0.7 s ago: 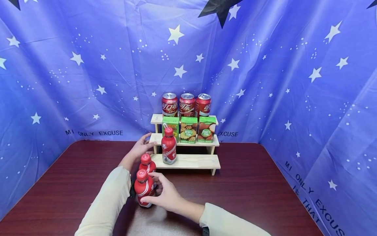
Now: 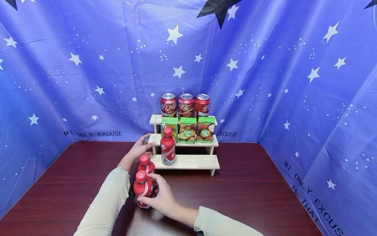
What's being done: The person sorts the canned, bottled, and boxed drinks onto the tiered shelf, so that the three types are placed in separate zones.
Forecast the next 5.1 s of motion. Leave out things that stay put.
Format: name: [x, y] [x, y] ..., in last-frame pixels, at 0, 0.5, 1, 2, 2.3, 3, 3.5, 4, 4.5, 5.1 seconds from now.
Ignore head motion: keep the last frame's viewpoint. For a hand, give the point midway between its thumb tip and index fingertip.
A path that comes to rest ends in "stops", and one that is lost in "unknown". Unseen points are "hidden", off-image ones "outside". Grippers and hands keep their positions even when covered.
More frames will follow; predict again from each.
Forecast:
red plastic drink bottle: [143, 190] [148, 189] [155, 186] [179, 167] [185, 159] [188, 149] [187, 147] stops
right hand: [144, 187] [149, 185] [156, 183] [181, 164] [188, 156] [190, 145] [189, 143] [188, 142] [188, 142] [190, 148]

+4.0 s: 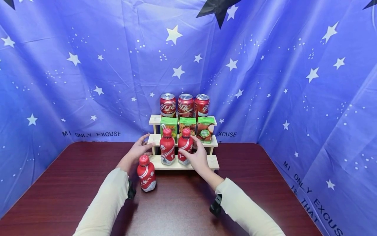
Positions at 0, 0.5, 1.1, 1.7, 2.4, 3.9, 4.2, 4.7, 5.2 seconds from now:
red plastic drink bottle: [146, 174] [146, 174] [146, 174] [146, 174] [146, 174] [151, 177] [158, 176] [170, 175] [183, 169]
right hand: [187, 143] [187, 143] [190, 148] [172, 162] [150, 173] [150, 173] [157, 173] [171, 171] [186, 165]

